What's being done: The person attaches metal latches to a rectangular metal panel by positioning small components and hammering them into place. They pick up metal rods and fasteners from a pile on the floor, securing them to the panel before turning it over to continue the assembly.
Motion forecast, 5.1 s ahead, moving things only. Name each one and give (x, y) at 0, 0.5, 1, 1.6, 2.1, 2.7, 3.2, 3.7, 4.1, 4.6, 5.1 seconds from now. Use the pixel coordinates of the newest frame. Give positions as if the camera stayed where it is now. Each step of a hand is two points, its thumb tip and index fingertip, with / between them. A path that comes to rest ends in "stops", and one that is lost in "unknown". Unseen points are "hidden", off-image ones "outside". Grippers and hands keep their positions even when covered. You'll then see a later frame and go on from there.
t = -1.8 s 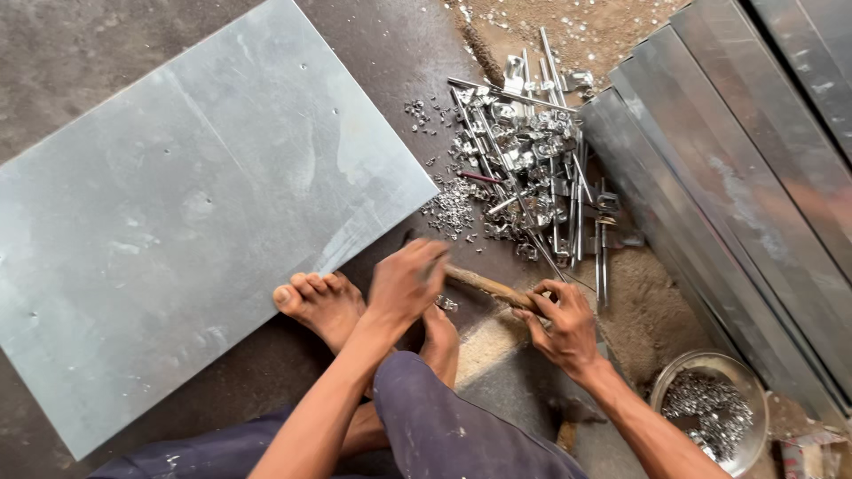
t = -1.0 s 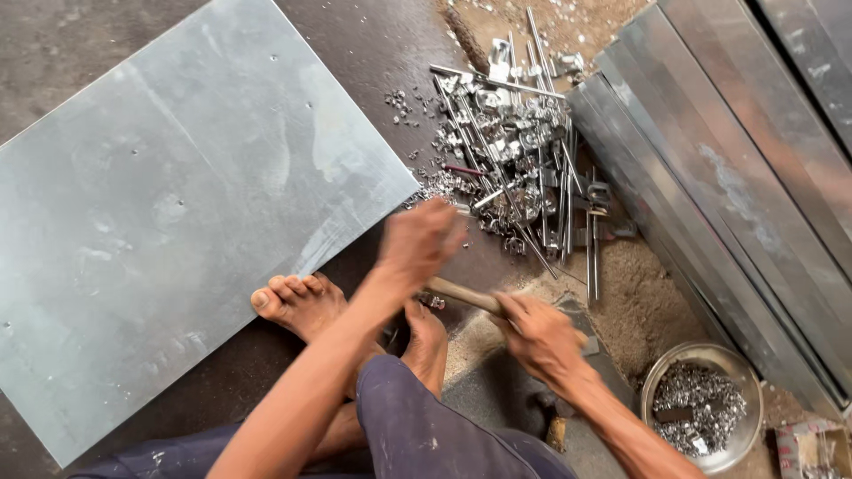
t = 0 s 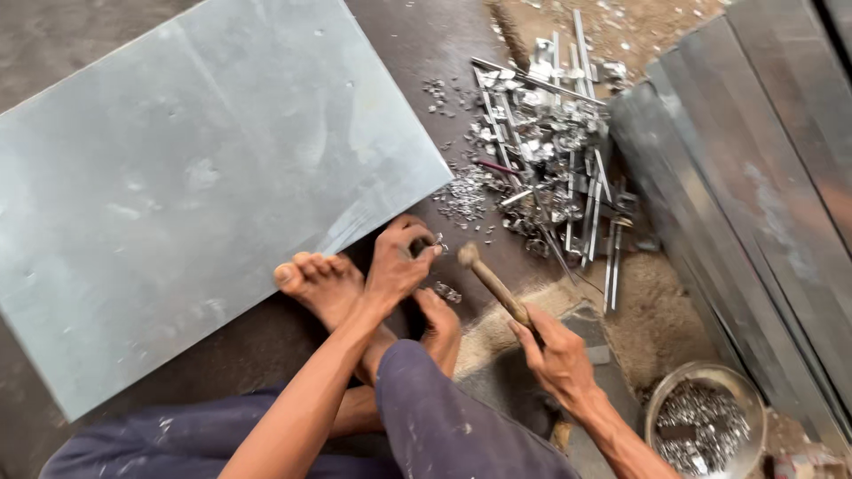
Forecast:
steel latch rod with hasp: hidden hidden hidden hidden (525, 198) (441, 227) (299, 158) (294, 179) (295, 178) (308, 209) (256, 313)
small steel guide bracket: hidden hidden hidden hidden hidden hidden hidden (198, 258) (200, 242) (299, 247) (253, 337)
small steel guide bracket: hidden hidden hidden hidden hidden hidden hidden (139, 237) (139, 237) (139, 237) (189, 228)
small steel latch staple: hidden hidden hidden hidden hidden hidden hidden (185, 266) (185, 266) (185, 266) (216, 262)
left hand: (432, 244)/(429, 237) (507, 229)/(494, 235) (491, 222)/(496, 235) (463, 236)/(480, 230) (452, 237)/(457, 227) (452, 216)/(460, 228) (164, 243)/(155, 225) (188, 281)/(160, 246) (208, 239)/(201, 229) (183, 232)/(160, 217) (186, 227)/(186, 232)
right hand: (514, 324)/(520, 304) (523, 241)/(526, 225) (549, 253)/(550, 241) (514, 269)/(516, 257) (528, 181)/(540, 184) (494, 269)/(503, 223) (322, 169)/(311, 184) (300, 206)/(304, 215) (306, 202)/(304, 219) (334, 204)/(337, 221) (273, 297)/(301, 315)

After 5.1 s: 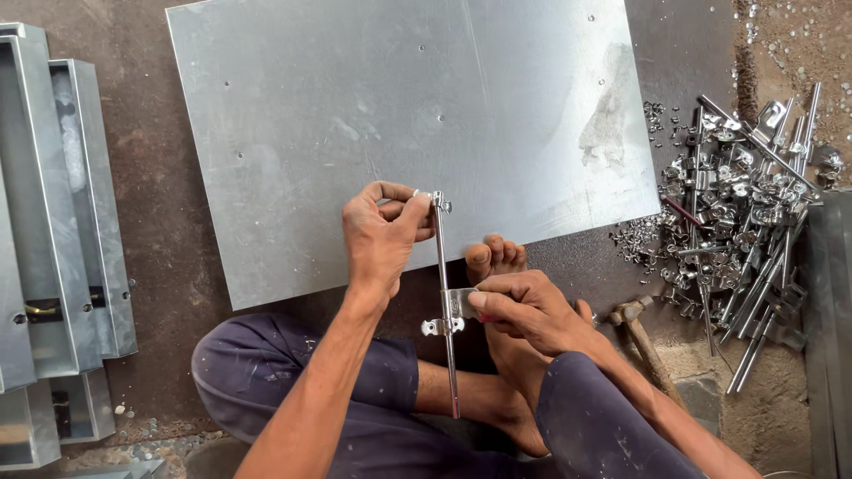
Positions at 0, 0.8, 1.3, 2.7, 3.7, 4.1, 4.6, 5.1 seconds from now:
steel latch rod with hasp: (450, 303) (483, 200) (461, 207) (439, 219) (445, 225) (439, 222) stops
dark red marking pen: (683, 212) (683, 212) (683, 212) (683, 212) (693, 211) (473, 244) (463, 254) (453, 249)
small steel guide bracket: (442, 326) (451, 206) (447, 234) (433, 241) (440, 244) (430, 244) stops
small steel guide bracket: (437, 202) (492, 177) (461, 197) (418, 148) (422, 155) (411, 156) stops
small steel latch staple: (419, 231) (476, 250) hidden (469, 219) stops
left hand: (423, 194)/(416, 196) (466, 257)/(462, 237) (435, 314)/(429, 297) (421, 152)/(393, 130) (439, 244)/(415, 140) (430, 236)/(409, 137) stops
right hand: (476, 298)/(492, 325) (508, 234)/(485, 216) (493, 231)/(480, 218) (492, 239)/(472, 210) (672, 204)/(685, 199) (463, 251)/(463, 234) (455, 259)/(454, 244) (446, 259)/(444, 241)

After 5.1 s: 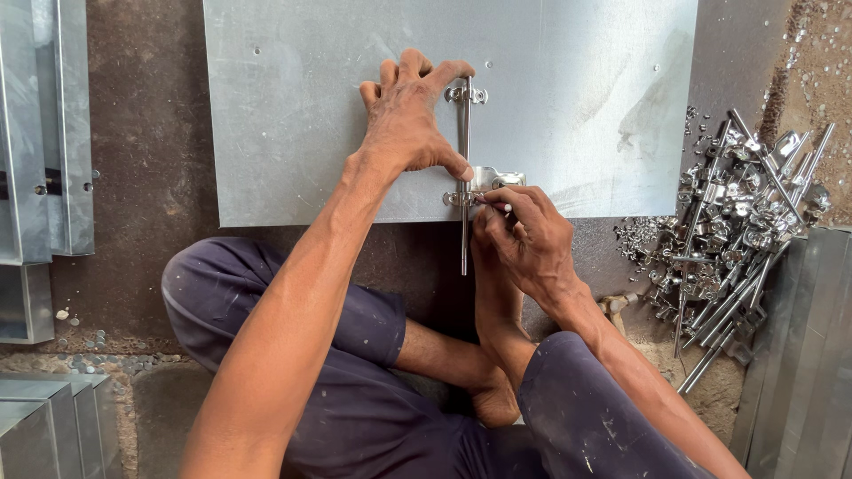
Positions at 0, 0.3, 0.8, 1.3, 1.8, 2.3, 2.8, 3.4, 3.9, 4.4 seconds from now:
steel latch rod with hasp: (470, 177) (470, 175) (472, 178) (473, 180) (470, 180) (473, 179) (453, 181) (460, 168) (460, 168) (401, 151)
dark red marking pen: (495, 204) (472, 202) (518, 98) (504, 85) (476, 87) (549, 202) (549, 180) (529, 182) (537, 168) (566, 212)
small steel guide bracket: (467, 96) (466, 95) (468, 96) (469, 96) (463, 93) (474, 96) (452, 84) (452, 84) (452, 84) (491, 106)
small steel latch staple: (509, 180) (509, 180) (509, 180) (509, 180) (509, 180) (509, 180) (509, 180) (504, 173) (506, 178) (605, 233)
left hand: (468, 181)/(471, 76) (467, 181)/(471, 75) (467, 187)/(473, 78) (469, 186)/(476, 78) (470, 183)/(470, 73) (472, 189)/(476, 79) (424, 153)/(420, 143) (498, 188)/(501, 167) (497, 188)/(503, 165) (456, 148)/(471, 88)
right hand: (486, 212)/(489, 193) (467, 214)/(468, 194) (517, 96)/(521, 89) (500, 89)/(499, 79) (470, 98)/(469, 83) (552, 188)/(533, 186) (525, 184)/(525, 170) (515, 199)/(520, 182) (520, 179)/(524, 165) (546, 207)/(555, 198)

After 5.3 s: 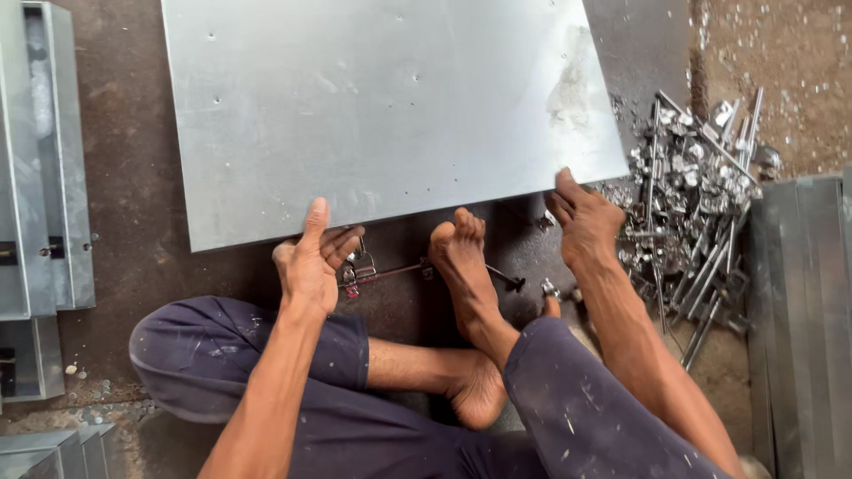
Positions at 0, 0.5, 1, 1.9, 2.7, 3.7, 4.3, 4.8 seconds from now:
rectangular sheet metal panel: (386, 97) (414, 117) (404, 118) stops
wooden-handled ball-peen hammer: (590, 310) (590, 310) (590, 310) (604, 328) (530, 256) (548, 267) (627, 260) (562, 245)
flat-headed steel punch: (506, 278) (506, 278) (506, 278) (409, 180) (427, 195) (456, 188) (495, 175) (492, 177)
left hand: (320, 201)/(336, 213) (356, 231)/(366, 233) (374, 237)/(379, 247) (427, 193)/(426, 181) (442, 200)/(441, 190) (465, 200)/(466, 191) (501, 187)/(501, 176) (501, 191)/(500, 184)
right hand: (569, 175)/(573, 180) (584, 194)/(584, 199) (583, 194)/(585, 196) (605, 353)/(625, 345) (567, 315)/(568, 284) (581, 327)/(587, 292) (644, 341)/(646, 312) (594, 318)/(595, 295)

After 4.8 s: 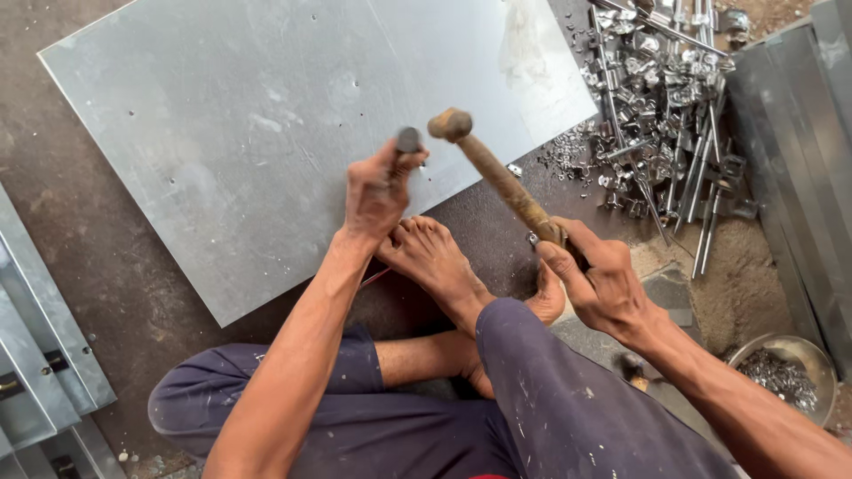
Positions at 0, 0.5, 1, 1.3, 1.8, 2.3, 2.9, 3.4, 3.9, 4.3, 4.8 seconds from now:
rectangular sheet metal panel: (317, 114) (317, 114) (317, 114) (311, 120) (330, 144) (315, 137) stops
wooden-handled ball-peen hammer: (506, 186) (562, 211) (541, 171) (467, 97) (375, 186) (370, 184) (353, 148) (382, 132) (366, 133) (393, 135) (460, 217)
flat-headed steel punch: (409, 144) (424, 160) (267, 183) (111, 268) (131, 288) (246, 155) (306, 136) (313, 117) (319, 117) (271, 127) (237, 156)
left hand: (420, 155)/(419, 148) (427, 170)/(424, 161) (284, 185)/(292, 177) (140, 278)/(146, 281) (142, 293)/(153, 297) (260, 161)/(263, 151) (314, 146)/(310, 135) (322, 129)/(321, 124) (328, 128)/(324, 119) (286, 127)/(288, 123) (263, 159)/(269, 159)
right hand: (551, 253)/(548, 227) (573, 269)/(565, 242) (562, 234)/(570, 242) (498, 168)/(512, 187) (432, 230)/(439, 202) (436, 229)/(439, 210) (441, 210)/(440, 189) (460, 214)/(461, 192) (452, 198)/(454, 183) (464, 209)/(465, 183) (520, 255)/(515, 231)

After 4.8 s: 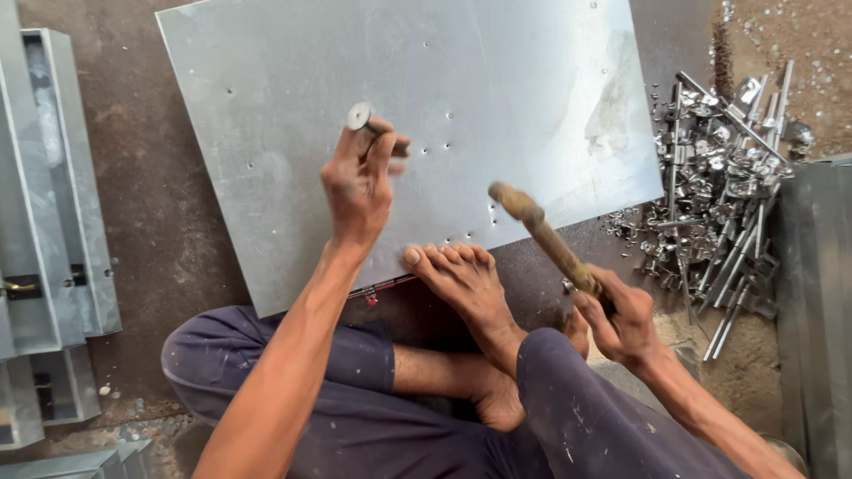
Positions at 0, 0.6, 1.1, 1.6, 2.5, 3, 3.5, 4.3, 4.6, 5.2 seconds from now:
rectangular sheet metal panel: (413, 126) (442, 118) (397, 99) stops
wooden-handled ball-peen hammer: (549, 243) (572, 280) (593, 312) stops
steel latch rod with hasp: (371, 291) (371, 291) (371, 291) (374, 278) (301, 265) stops
flat-headed steel punch: (366, 122) (439, 340) stops
small steel guide bracket: (369, 278) (369, 278) (369, 278) (300, 290) (182, 310) (427, 256) (433, 259) (439, 276) (448, 268) (445, 173)
left hand: (387, 133)/(390, 134) (336, 259)/(355, 255) (403, 329)/(395, 269) (357, 289)/(356, 274) (174, 311)/(174, 273) (443, 263)/(445, 243) (447, 275)/(448, 252) (446, 279)/(447, 273) (444, 279)/(447, 273) (434, 162)/(432, 157)
right hand: (582, 296)/(582, 271) (596, 214)/(583, 213) (620, 218)/(620, 200) (608, 203)/(617, 193) (630, 169)/(628, 168) (491, 262)/(490, 258) (462, 271)/(460, 256) (466, 294)/(455, 275) (483, 260)/(477, 251) (470, 162)/(469, 153)

